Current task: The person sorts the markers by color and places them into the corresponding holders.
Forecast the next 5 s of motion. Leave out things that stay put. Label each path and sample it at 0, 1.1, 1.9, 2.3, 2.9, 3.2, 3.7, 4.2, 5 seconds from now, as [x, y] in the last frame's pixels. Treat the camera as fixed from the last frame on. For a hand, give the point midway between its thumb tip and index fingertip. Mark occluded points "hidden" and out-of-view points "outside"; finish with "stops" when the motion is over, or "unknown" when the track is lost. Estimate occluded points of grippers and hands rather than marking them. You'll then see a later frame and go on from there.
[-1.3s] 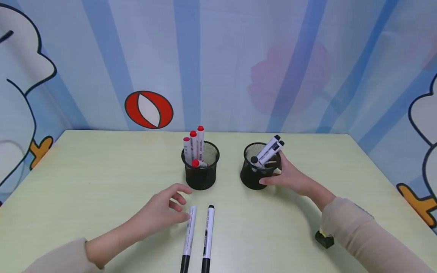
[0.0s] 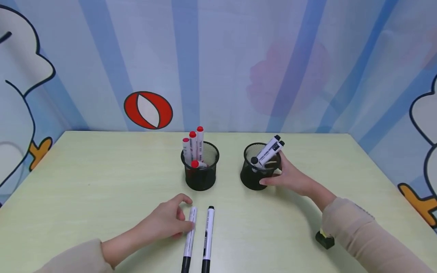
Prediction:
white marker with black cap: [190, 240] [188, 242] [190, 238] [192, 236] [199, 233] [204, 231] [214, 223] [229, 213] [246, 190]
left hand: [196, 209] [201, 214] [205, 209] [206, 206] [213, 199] [217, 195] [225, 189] [237, 178] [249, 157]

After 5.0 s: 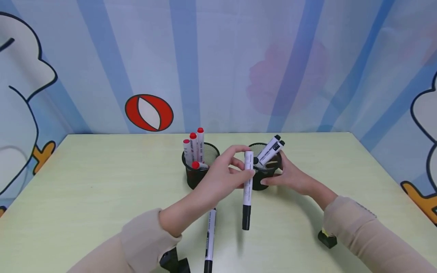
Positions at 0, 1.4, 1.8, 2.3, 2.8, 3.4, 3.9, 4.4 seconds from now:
white marker with black cap: [247, 190] [267, 138] [263, 129] [257, 130] [254, 141] [252, 150] [250, 153] [250, 154]
left hand: [249, 158] [260, 112] [259, 107] [255, 110] [254, 121] [254, 133] [250, 140] [249, 142]

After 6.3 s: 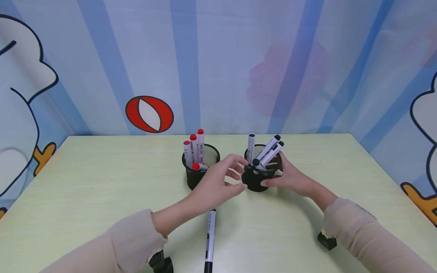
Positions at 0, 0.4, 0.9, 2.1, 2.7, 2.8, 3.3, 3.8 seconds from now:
white marker with black cap: [210, 243] [210, 243] [210, 243] [210, 243] [212, 242] [213, 242] [216, 243] [221, 241]
left hand: [244, 171] [238, 185] [221, 197] [213, 210] [219, 213] [220, 213] [227, 214] [230, 211]

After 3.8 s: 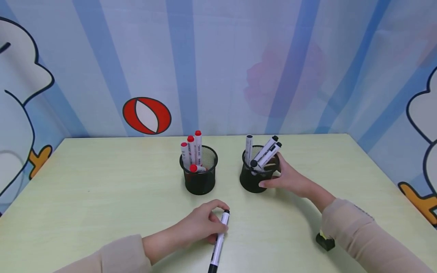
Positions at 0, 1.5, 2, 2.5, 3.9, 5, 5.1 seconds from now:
white marker with black cap: [219, 243] [242, 206] [252, 194] [265, 178] [263, 145] [253, 131] [252, 131]
left hand: [228, 212] [245, 170] [252, 160] [259, 144] [253, 118] [246, 108] [246, 108]

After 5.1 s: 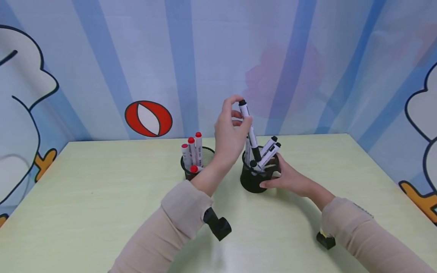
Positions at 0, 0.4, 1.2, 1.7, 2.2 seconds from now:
white marker with black cap: [251, 131] [250, 137] [249, 151] stops
left hand: [244, 110] [247, 112] [250, 133] [249, 142] [249, 145]

